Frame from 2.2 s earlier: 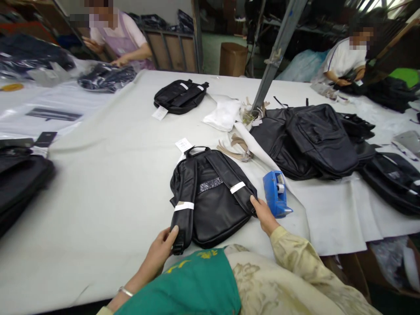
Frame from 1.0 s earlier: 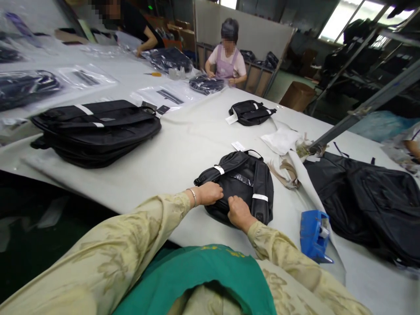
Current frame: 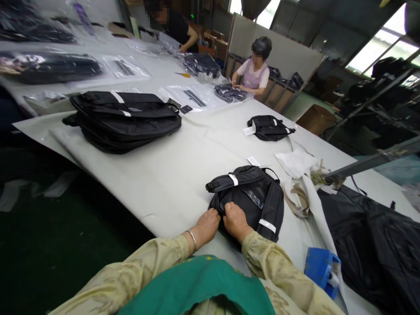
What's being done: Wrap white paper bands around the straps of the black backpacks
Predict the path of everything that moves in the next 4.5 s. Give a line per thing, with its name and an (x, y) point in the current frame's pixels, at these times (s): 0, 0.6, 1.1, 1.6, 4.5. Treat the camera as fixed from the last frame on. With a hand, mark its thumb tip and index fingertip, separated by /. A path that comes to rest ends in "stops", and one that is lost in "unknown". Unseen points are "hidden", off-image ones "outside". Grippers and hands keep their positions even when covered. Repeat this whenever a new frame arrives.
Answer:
left hand: (215, 223)/(219, 223) (215, 208)/(215, 204) (215, 206)/(215, 207) (218, 205)/(218, 207) unknown

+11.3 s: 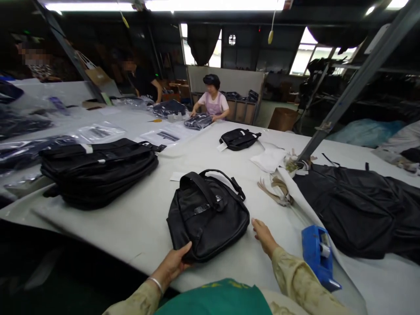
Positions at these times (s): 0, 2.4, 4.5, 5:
black backpack with black hang tag: (209, 217) hidden (254, 186) (249, 185)

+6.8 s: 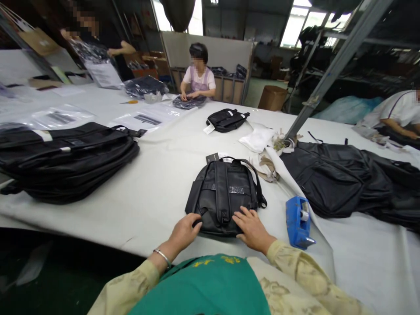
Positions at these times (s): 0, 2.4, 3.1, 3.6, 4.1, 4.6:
black backpack with black hang tag: (223, 198) (226, 201) (223, 198) (225, 201) (216, 191) (224, 205)
right hand: (241, 236)/(236, 221) (261, 195)/(261, 196) (250, 197)/(243, 182) (247, 205)/(245, 204) (241, 190)/(241, 194) (247, 189)/(246, 192)

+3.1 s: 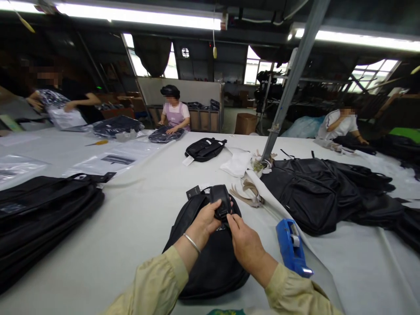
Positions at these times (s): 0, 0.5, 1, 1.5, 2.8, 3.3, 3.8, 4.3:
black backpack with black hang tag: (207, 245) (209, 249) (197, 237) (209, 255) (217, 248) (212, 250) (204, 266) (200, 259)
left hand: (223, 201)/(227, 201) (219, 196)/(228, 196) (219, 210)/(221, 212) (224, 209)/(227, 211) (222, 188)/(224, 187) (213, 190)/(216, 189) (217, 218)/(219, 223) (217, 289)/(216, 293)
right hand: (236, 235)/(227, 219) (234, 247)/(232, 245) (226, 229)/(226, 233) (231, 228)/(231, 231) (238, 242)/(237, 239) (223, 248)/(221, 250) (224, 249)/(224, 247) (225, 255)/(215, 250)

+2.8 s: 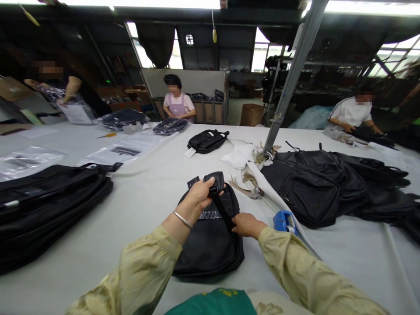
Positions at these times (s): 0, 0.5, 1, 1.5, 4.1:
black backpack with black hang tag: (209, 234) (203, 237) (195, 250) (194, 244) (189, 223)
left hand: (215, 178)/(217, 178) (206, 180)/(209, 180) (207, 207)/(209, 212) (207, 272)/(207, 274) (204, 233)/(207, 238)
right hand: (231, 230)/(231, 228) (214, 236)/(213, 237) (217, 236)/(218, 234) (219, 242)/(210, 237) (254, 227)/(259, 222)

